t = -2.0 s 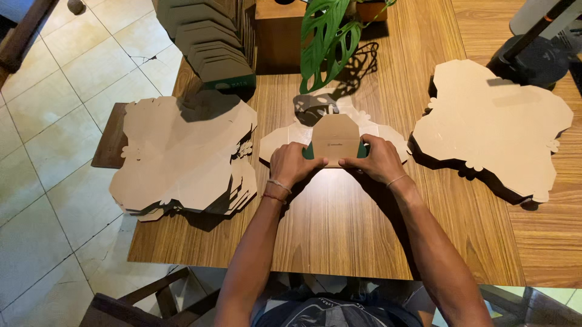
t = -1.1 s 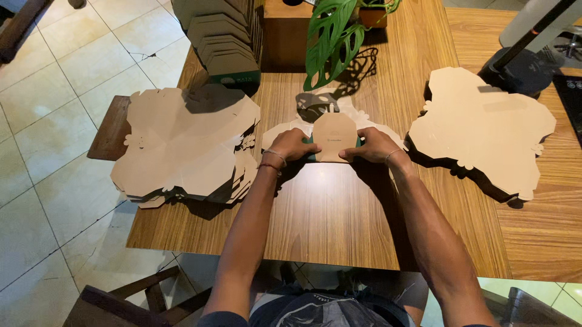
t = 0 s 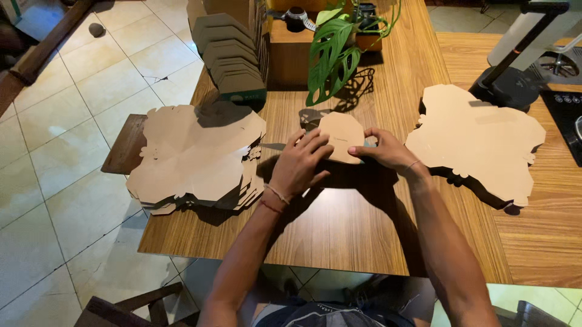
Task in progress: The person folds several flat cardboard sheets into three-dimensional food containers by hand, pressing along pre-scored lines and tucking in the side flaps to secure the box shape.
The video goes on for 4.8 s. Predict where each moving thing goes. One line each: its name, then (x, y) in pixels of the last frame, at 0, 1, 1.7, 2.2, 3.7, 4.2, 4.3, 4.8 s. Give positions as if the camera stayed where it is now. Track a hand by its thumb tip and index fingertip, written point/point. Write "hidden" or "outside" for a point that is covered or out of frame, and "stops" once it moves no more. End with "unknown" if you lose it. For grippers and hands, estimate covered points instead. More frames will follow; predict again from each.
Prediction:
brown and green cardboard box blank: (340, 145) (349, 181) (361, 184) (354, 176) (349, 200) (344, 210) (343, 211) (349, 214)
left hand: (328, 175)/(333, 149) (323, 195)/(328, 179) (338, 203)/(343, 193) (327, 194)/(333, 190) (320, 193)/(303, 148) (334, 216)/(321, 184) (332, 213)/(320, 188) (337, 224)/(327, 194)
right hand: (345, 155)/(355, 144) (373, 187)/(378, 181) (386, 197)/(400, 185) (386, 206)/(446, 142) (395, 217)/(397, 186) (387, 210)/(390, 184) (383, 211)/(386, 184) (370, 216)/(375, 210)

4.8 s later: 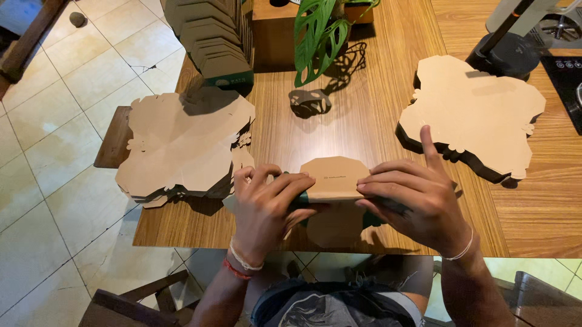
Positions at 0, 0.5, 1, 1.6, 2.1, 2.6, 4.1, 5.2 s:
brown and green cardboard box blank: (335, 199) (340, 210) (339, 218) (334, 221) (334, 228) (341, 203) (334, 141) (326, 134)
left hand: (322, 210)/(312, 179) (334, 207)/(330, 197) (336, 207)/(333, 204) (322, 202)/(321, 200) (317, 209)/(313, 200) (305, 189)/(300, 189) (304, 162)/(313, 155) (322, 154)/(298, 138)
right hand: (356, 199)/(361, 193) (360, 206)/(368, 204) (346, 204)/(354, 204) (357, 209)/(363, 200) (370, 217)/(377, 215) (378, 176)/(438, 129) (366, 165)/(349, 154) (327, 155)/(354, 139)

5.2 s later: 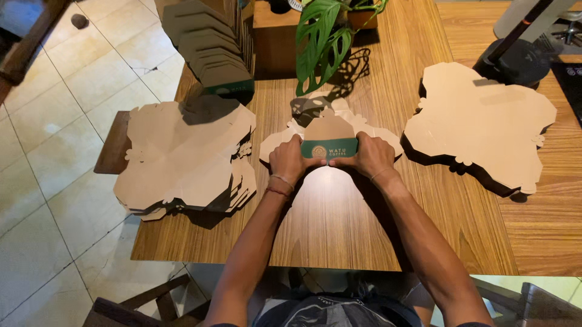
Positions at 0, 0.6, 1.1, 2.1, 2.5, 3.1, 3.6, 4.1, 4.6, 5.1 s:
brown and green cardboard box blank: (329, 143) (330, 143) (325, 139) (330, 135) (329, 135) (329, 137) (332, 127) (330, 133) stops
left hand: (326, 163)/(300, 147) (307, 165)/(292, 147) (296, 166)/(287, 155) (300, 145)/(286, 152) (299, 142)/(284, 153) (298, 143)/(282, 153) (295, 149)/(298, 133) (314, 158)/(315, 157) (301, 156)/(302, 156) (300, 161)/(313, 149)
right hand: (331, 165)/(359, 148) (351, 166)/(365, 147) (353, 152)/(363, 141) (353, 156)/(363, 146) (354, 157)/(369, 147) (366, 167)/(366, 145) (358, 160)/(362, 149) (349, 162)/(351, 156) (358, 164)/(357, 136) (359, 167)/(347, 152)

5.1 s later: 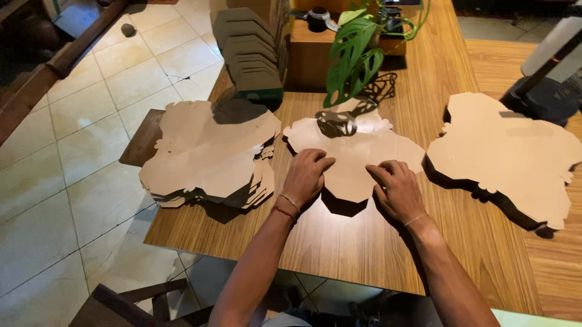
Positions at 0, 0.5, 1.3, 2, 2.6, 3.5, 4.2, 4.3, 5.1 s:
brown and green cardboard box blank: (353, 152) (350, 151) (355, 159) (355, 153) (356, 152) (350, 147) (359, 142) (362, 142) (356, 147)
left hand: (319, 172)/(333, 162) (323, 177)/(333, 172) (348, 183)/(328, 168) (338, 167)/(325, 159) (330, 161)/(319, 153) (329, 175)/(302, 141) (340, 164)/(347, 132) (356, 169)/(362, 152) (322, 159)/(319, 155)
right hand: (377, 185)/(366, 169) (382, 184)/(375, 178) (347, 187)/(380, 180) (381, 184)/(388, 171) (390, 190)/(390, 176) (385, 157)/(396, 160) (358, 179)/(361, 175) (353, 181)/(355, 176) (379, 172)/(370, 157)

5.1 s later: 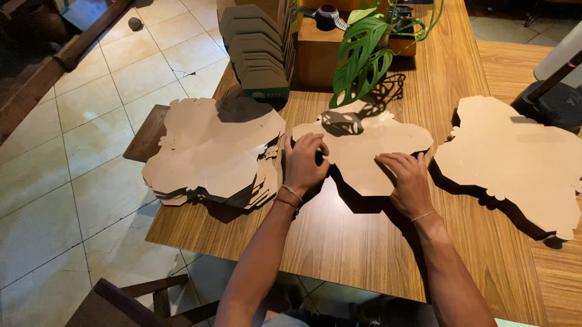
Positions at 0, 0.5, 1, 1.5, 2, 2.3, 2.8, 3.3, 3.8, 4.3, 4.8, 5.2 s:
left hand: (327, 160)/(325, 156) (330, 171)/(340, 162) (331, 170)/(337, 160) (330, 170)/(338, 159) (325, 164)/(334, 158) (327, 163)/(332, 161) (351, 180)/(323, 170) (355, 180)/(325, 169) (353, 181)/(325, 168) (345, 169)/(323, 160) (333, 146)/(322, 140) (326, 146)/(316, 145)
right hand: (385, 174)/(376, 159) (386, 183)/(372, 170) (387, 178)/(381, 165) (393, 185)/(380, 161) (391, 180)/(379, 162) (390, 178)/(386, 170) (356, 183)/(388, 186) (354, 181)/(382, 178) (362, 184)/(383, 178) (379, 177)/(394, 168) (388, 181)/(398, 170) (388, 171)/(397, 172)

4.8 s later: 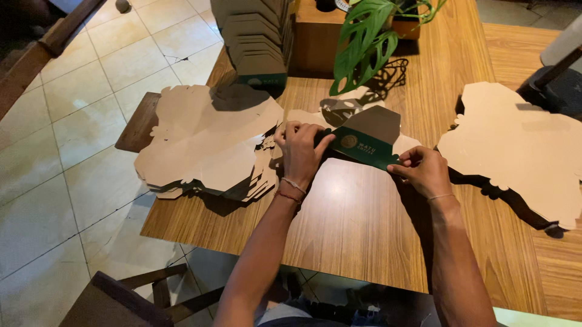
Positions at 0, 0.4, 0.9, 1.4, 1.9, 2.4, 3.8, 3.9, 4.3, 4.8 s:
brown and green cardboard box blank: (361, 134) (359, 133) (362, 132) (360, 136) (361, 144) (363, 147) (360, 146) (360, 149) (353, 141) (355, 126)
left hand: (334, 137)/(322, 131) (327, 137)/(317, 136) (328, 152)/(315, 152) (327, 155)/(331, 141) (329, 171)/(341, 167) (344, 164)/(329, 170) (343, 176)/(331, 152) (342, 174)/(333, 156) (324, 155)/(325, 141) (325, 135)/(321, 133)
right hand: (390, 172)/(400, 161) (390, 162)/(399, 163) (399, 144)/(414, 153) (396, 159)/(402, 156) (382, 175)/(369, 168) (366, 168)/(380, 163) (382, 179)/(396, 150) (383, 179)/(396, 151) (385, 163)/(382, 155) (409, 151)/(438, 120)

